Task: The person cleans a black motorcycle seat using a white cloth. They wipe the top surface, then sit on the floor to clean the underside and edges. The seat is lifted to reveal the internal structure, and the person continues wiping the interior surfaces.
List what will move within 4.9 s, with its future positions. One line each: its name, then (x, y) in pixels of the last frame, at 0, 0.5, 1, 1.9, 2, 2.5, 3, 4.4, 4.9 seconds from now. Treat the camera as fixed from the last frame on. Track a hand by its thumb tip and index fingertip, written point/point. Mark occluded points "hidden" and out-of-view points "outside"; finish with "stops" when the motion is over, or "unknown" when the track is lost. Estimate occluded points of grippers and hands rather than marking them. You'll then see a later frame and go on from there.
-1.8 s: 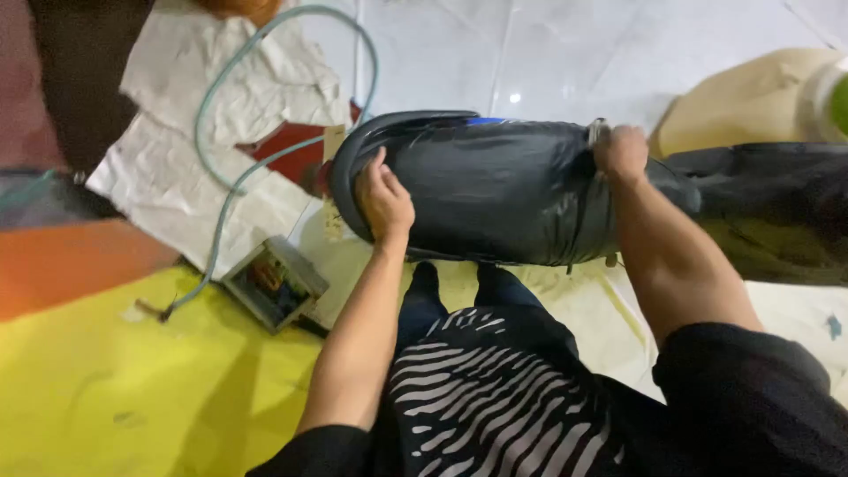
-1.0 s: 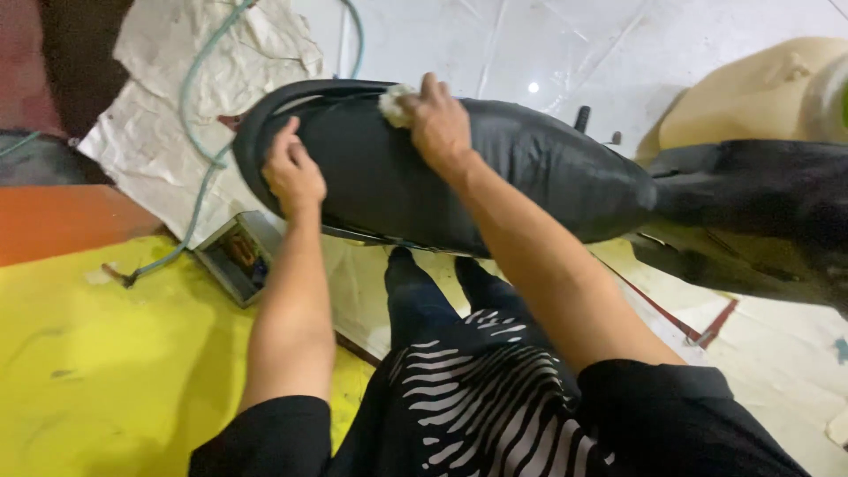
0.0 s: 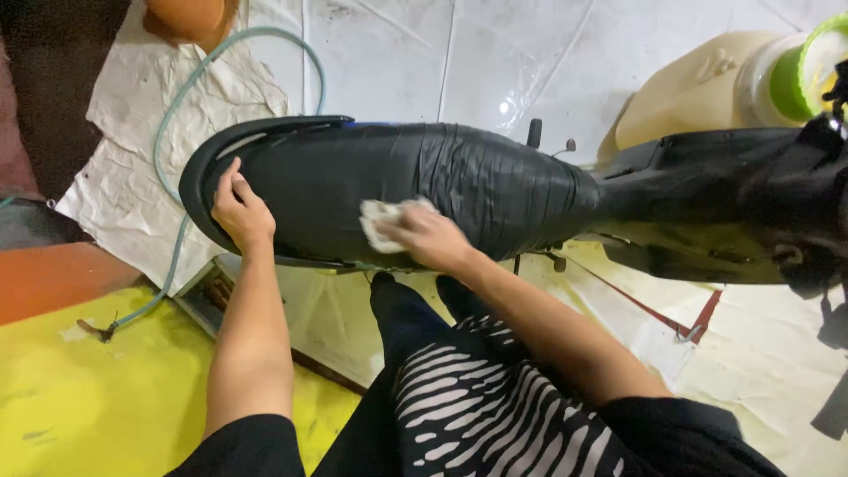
white cleaning cloth: (388, 224) (587, 177) (544, 196) (321, 206) (275, 170) (294, 186) (505, 152) (334, 127) (514, 116)
left hand: (236, 176)/(238, 155) (235, 173)/(238, 155) (239, 164)/(235, 144) (241, 151)/(230, 131) (239, 154)/(232, 136) (233, 154)/(234, 139) (240, 154)/(236, 140) (221, 161)/(233, 151) (289, 161)/(241, 153)
right hand: (400, 237)/(381, 229) (590, 193)/(598, 189) (527, 220)/(537, 190) (314, 221)/(324, 211) (266, 198)/(277, 168) (308, 213)/(294, 201) (499, 169)/(501, 151) (362, 128)/(343, 122) (517, 140)/(521, 132)

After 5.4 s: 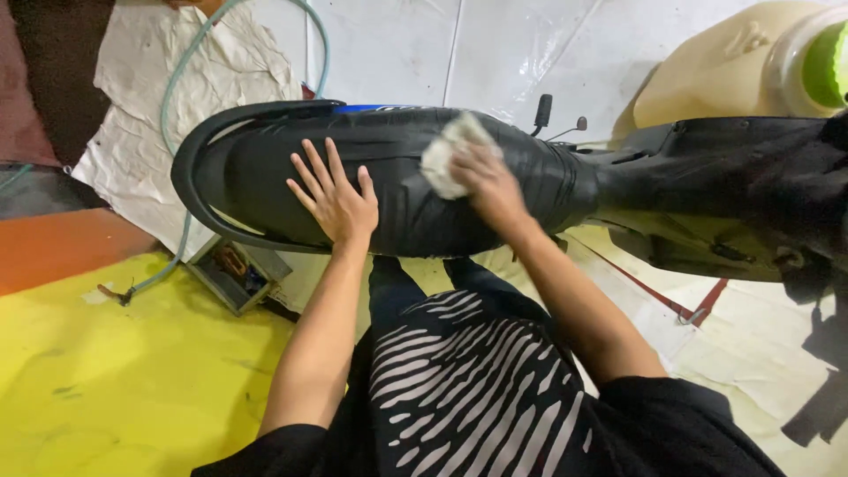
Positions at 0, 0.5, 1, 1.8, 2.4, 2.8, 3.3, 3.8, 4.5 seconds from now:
white cleaning cloth: (456, 154) (538, 178) (332, 209) (292, 190) (293, 128) (273, 160) (258, 183) (268, 184) (260, 190)
left hand: (362, 173)/(328, 143) (347, 195)/(316, 174) (257, 208)/(242, 199) (228, 178)/(237, 176) (209, 141)/(216, 149) (234, 185)/(201, 207) (301, 229)/(279, 251) (296, 229)/(276, 246) (293, 227)/(278, 248)
right hand: (463, 177)/(447, 173) (551, 199)/(538, 170) (350, 225)/(312, 205) (303, 203)/(267, 187) (316, 151)/(274, 136) (291, 163)/(263, 177) (291, 192)/(256, 205) (293, 195)/(265, 206) (290, 196)/(262, 208)

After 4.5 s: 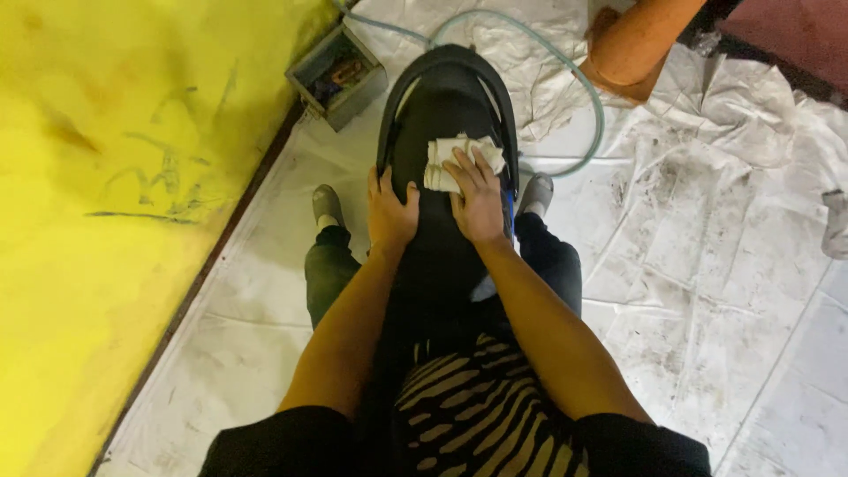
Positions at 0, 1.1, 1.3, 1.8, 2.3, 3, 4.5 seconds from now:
white cleaning cloth: (461, 162) (514, 126) (468, 88) (445, 188) (495, 112) (459, 158) (383, 172)
left hand: (417, 185)/(390, 167) (406, 173)/(382, 157) (403, 174)/(382, 161) (400, 173)/(385, 160) (400, 176)/(384, 161) (398, 176)/(383, 164) (391, 197)/(377, 180)
right hand: (454, 188)/(444, 164) (541, 127)/(534, 120) (472, 92)/(491, 81) (452, 217)/(435, 191) (507, 99)/(502, 112) (469, 188)/(460, 163) (378, 194)/(383, 173)

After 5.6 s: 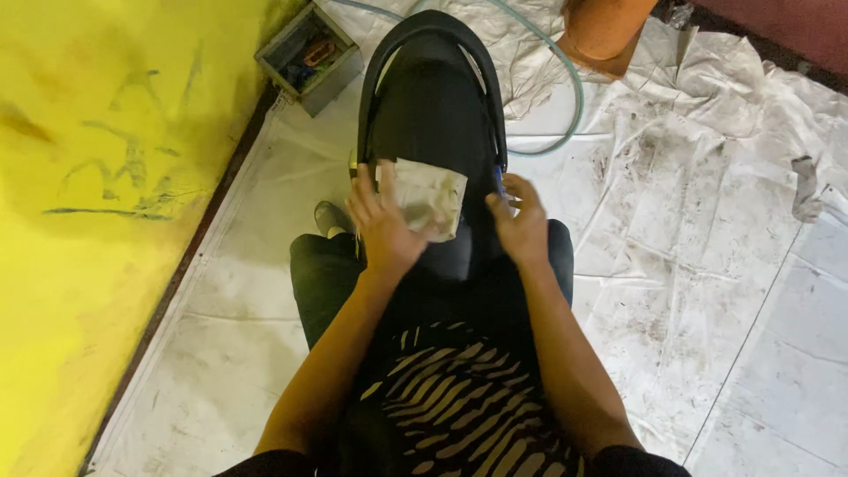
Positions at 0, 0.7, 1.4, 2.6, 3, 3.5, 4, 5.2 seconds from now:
white cleaning cloth: (424, 199) (434, 91) (459, 162) (373, 240) (422, 83) (455, 189) (487, 195) (463, 54)
left hand: (429, 216)/(372, 162) (432, 95)/(441, 62) (473, 196)/(479, 172) (362, 273)/(376, 241) (416, 117)/(426, 79) (472, 223)/(480, 200) (479, 183)/(494, 183) (410, 149)/(389, 115)
right hand: (492, 196)/(504, 178) (467, 195)/(477, 165) (471, 205)/(480, 184) (479, 203)/(481, 183) (485, 201)/(486, 181) (509, 188)/(500, 180) (519, 199)/(521, 165) (463, 62)/(460, 37)

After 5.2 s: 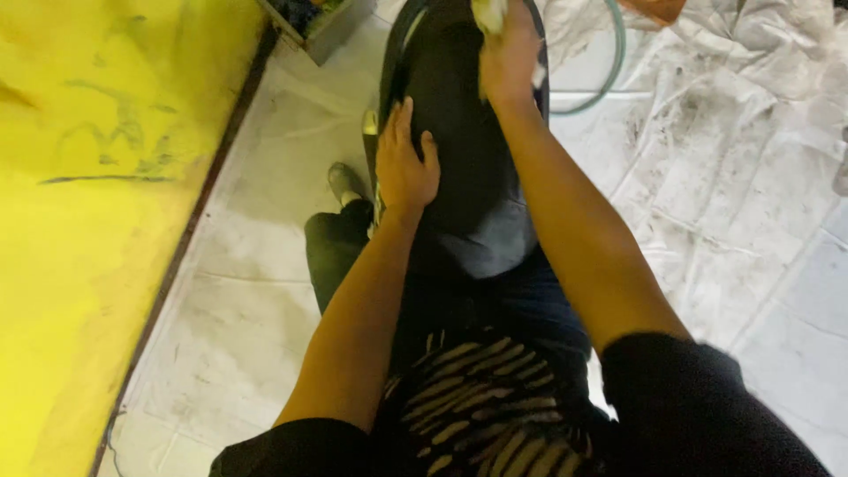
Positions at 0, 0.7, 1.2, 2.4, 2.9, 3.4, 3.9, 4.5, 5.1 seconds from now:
white cleaning cloth: (496, 19) (495, 196) (575, 115) (406, 76) (460, 152) (477, 189) (499, 55) (434, 241) (395, 139)
left hand: (430, 134)/(407, 96) (425, 135)/(410, 98) (424, 131)/(408, 99) (428, 138)/(414, 113) (425, 144)/(421, 117) (464, 188)/(463, 162) (412, 153)/(395, 128) (381, 153)/(392, 150) (357, 163)/(371, 162)
right hand: (495, 29)/outside (473, 215)/(457, 191) (576, 153)/(575, 145) (397, 112)/(397, 110) (475, 178)/(481, 185) (473, 212)/(472, 177) (496, 69)/(507, 47) (428, 243)/(441, 230) (394, 147)/(402, 134)

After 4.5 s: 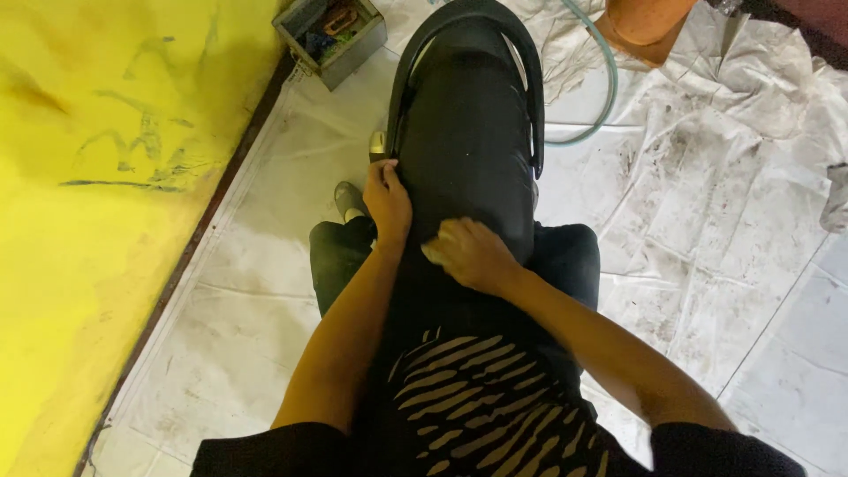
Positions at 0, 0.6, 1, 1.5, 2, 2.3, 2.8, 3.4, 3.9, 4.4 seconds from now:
white cleaning cloth: (435, 248) (401, 154) (415, 261) (498, 80) (466, 249) (489, 50) (454, 274) (505, 49) (535, 176) (490, 255)
left hand: (386, 166)/(398, 164) (364, 173)/(376, 174) (386, 153)/(387, 147) (419, 166)/(412, 146) (412, 160)/(415, 142) (410, 161)/(414, 144) (414, 165)/(418, 146) (480, 186)/(484, 148) (475, 185)/(485, 156) (467, 208)/(482, 177)
right hand: (429, 250)/(442, 238) (399, 161)/(407, 149) (423, 276)/(423, 256) (499, 93)/(502, 76) (471, 251)/(462, 235) (483, 66)/(500, 60) (457, 276)/(465, 263) (508, 56)/(520, 48) (531, 170)/(535, 177) (495, 239)/(500, 212)

